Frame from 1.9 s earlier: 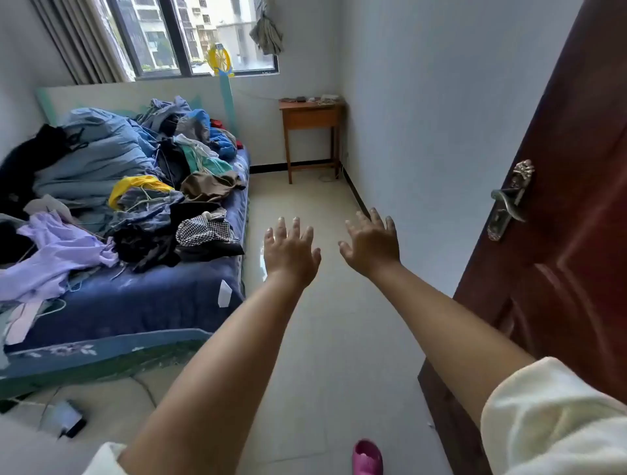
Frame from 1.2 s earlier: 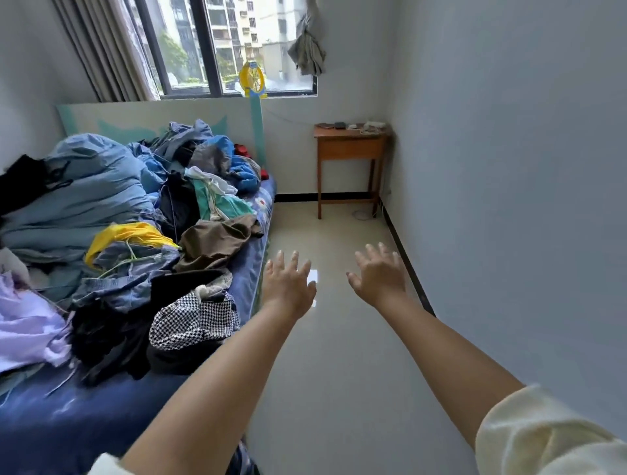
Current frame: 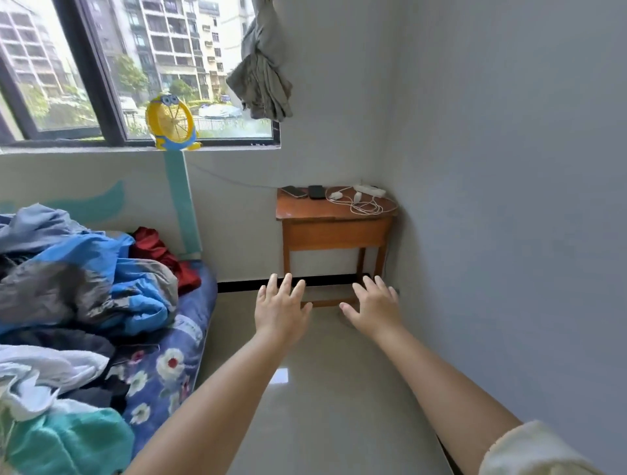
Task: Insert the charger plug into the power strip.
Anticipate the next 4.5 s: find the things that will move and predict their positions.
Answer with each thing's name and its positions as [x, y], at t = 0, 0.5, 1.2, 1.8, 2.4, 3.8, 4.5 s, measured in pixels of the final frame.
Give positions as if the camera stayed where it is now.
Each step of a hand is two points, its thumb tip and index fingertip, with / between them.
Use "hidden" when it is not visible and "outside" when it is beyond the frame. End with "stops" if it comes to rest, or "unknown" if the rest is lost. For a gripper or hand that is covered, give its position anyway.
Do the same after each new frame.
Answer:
slim white charger: [358, 197] [358, 197] [358, 197] [356, 197] [358, 201] [367, 180] [363, 178]
left hand: [309, 299]/[300, 274] [324, 227]/[321, 218] [326, 192]/[323, 188] [344, 193]/[344, 190] [345, 196]/[345, 193] [352, 195]/[350, 192] [353, 196]/[351, 193]
right hand: [342, 303]/[354, 283] [357, 229]/[367, 222] [356, 189]/[362, 186] [357, 191]/[359, 196] [355, 195]/[356, 196] [370, 177]/[371, 180] [361, 178]/[366, 177]

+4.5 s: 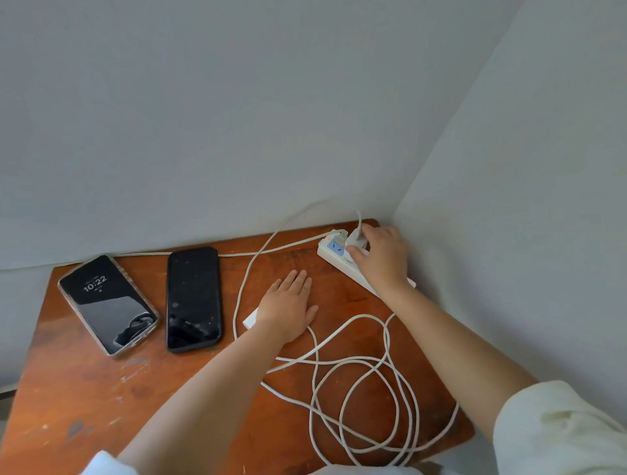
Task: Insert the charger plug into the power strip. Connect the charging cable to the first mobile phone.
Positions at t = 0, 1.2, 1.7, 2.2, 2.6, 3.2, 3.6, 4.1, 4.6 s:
white charging cable: [348, 427] [347, 429] [346, 427] [337, 422] [338, 422] [342, 423] [326, 417] [316, 406] [305, 407]
left hand: [318, 301]/[311, 270] [319, 300]/[309, 268] [317, 300]/[308, 269] [317, 300]/[308, 269] [317, 300]/[308, 270] [294, 294]/[295, 266] [226, 340]/[230, 308] [191, 405]/[204, 362] [173, 415]/[183, 367]
right hand: [348, 241]/[361, 227] [354, 274]/[358, 253] [353, 273]/[358, 252] [352, 276]/[358, 254] [350, 277]/[357, 258] [361, 226]/[367, 230] [367, 220]/[366, 237] [307, 361]/[318, 366] [268, 431]/[272, 420]

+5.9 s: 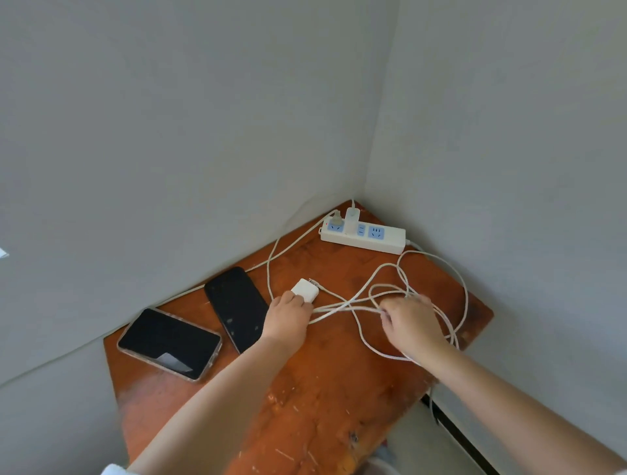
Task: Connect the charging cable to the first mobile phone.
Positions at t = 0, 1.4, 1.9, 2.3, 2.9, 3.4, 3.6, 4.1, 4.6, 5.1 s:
phone in clear case: [169, 344] [169, 344] [170, 343] [176, 342] [189, 389] [187, 397] [193, 400] [203, 395] [203, 383] [204, 386]
white charging cable: [382, 315] [353, 389] [346, 386] [350, 388] [353, 389] [354, 392] [356, 391] [360, 386] [361, 365] [363, 366]
left hand: [301, 317]/[310, 299] [235, 429]/[231, 383] [172, 368]/[190, 323] [174, 371]/[203, 315] [216, 413]/[221, 351] [220, 416]/[210, 348] [226, 418]/[210, 349] [235, 413]/[218, 345] [234, 407]/[211, 340] [235, 408]/[214, 343]
right hand: [379, 307]/[375, 302] [273, 363]/[271, 348] [259, 381]/[257, 369] [263, 384]/[259, 368] [262, 385]/[261, 375] [263, 390]/[259, 383] [263, 387]/[259, 382] [267, 385]/[259, 381] [271, 366]/[265, 366] [251, 356]/[249, 353]

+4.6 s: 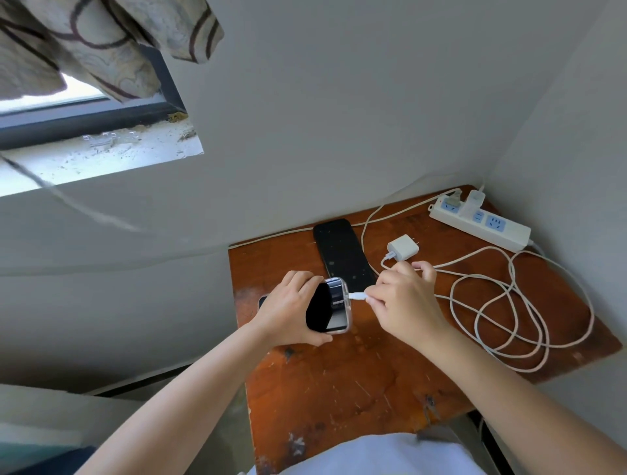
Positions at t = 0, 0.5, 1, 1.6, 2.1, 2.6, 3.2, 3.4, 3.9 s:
white charging cable: [475, 338] [477, 340] [478, 342] [482, 355] [483, 353] [485, 349] stops
left hand: [334, 334]/[323, 273] [335, 335]/[326, 276] [337, 335]/[327, 276] [339, 339]/[332, 283] [339, 334]/[331, 280] [339, 330]/[329, 274] [342, 334]/[332, 278] stops
right hand: [377, 310]/[374, 308] [364, 295]/[359, 293] [359, 299]/[354, 296] [371, 326]/[368, 316] [367, 321]/[365, 309] [366, 317]/[364, 305] [370, 314]/[369, 308] [369, 317]/[367, 310] [368, 320]/[368, 313]

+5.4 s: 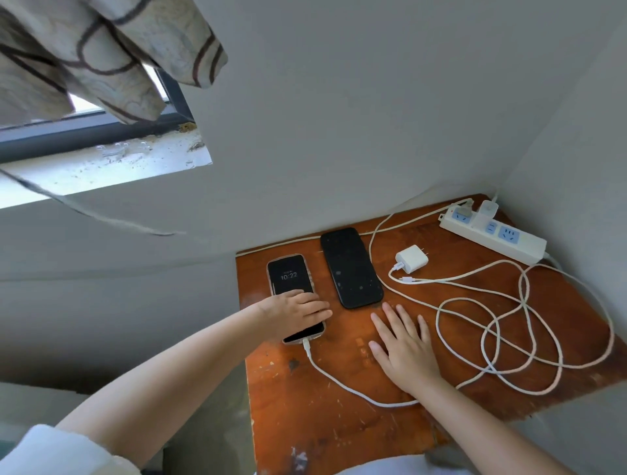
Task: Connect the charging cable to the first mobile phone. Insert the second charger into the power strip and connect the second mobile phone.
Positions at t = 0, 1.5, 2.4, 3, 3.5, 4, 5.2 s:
square white charger: [411, 259] [411, 259] [411, 259] [441, 260] [484, 277] [471, 287] [515, 224]
left hand: [295, 325]/[336, 306] [399, 357]/[394, 318] [396, 354]/[393, 317] [409, 322]/[405, 298] [440, 292]/[432, 267] [430, 294]/[418, 269] [465, 271]/[459, 247]
right hand: [367, 337]/[371, 310] [428, 345]/[425, 331] [418, 272]/[414, 264] [437, 250]/[431, 248] [518, 291]/[500, 291] [472, 292]/[461, 272] [530, 223]/[510, 223]

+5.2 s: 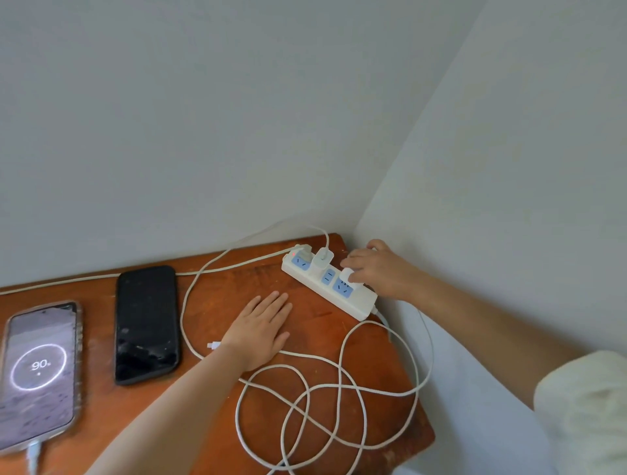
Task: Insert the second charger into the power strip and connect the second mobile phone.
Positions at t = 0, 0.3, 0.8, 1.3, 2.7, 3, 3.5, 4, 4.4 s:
right hand: [360, 277]/[345, 274] [360, 280]/[343, 273] [358, 279]/[343, 272] [357, 285]/[338, 273] [331, 288]/[350, 256] [334, 298]/[353, 259] stops

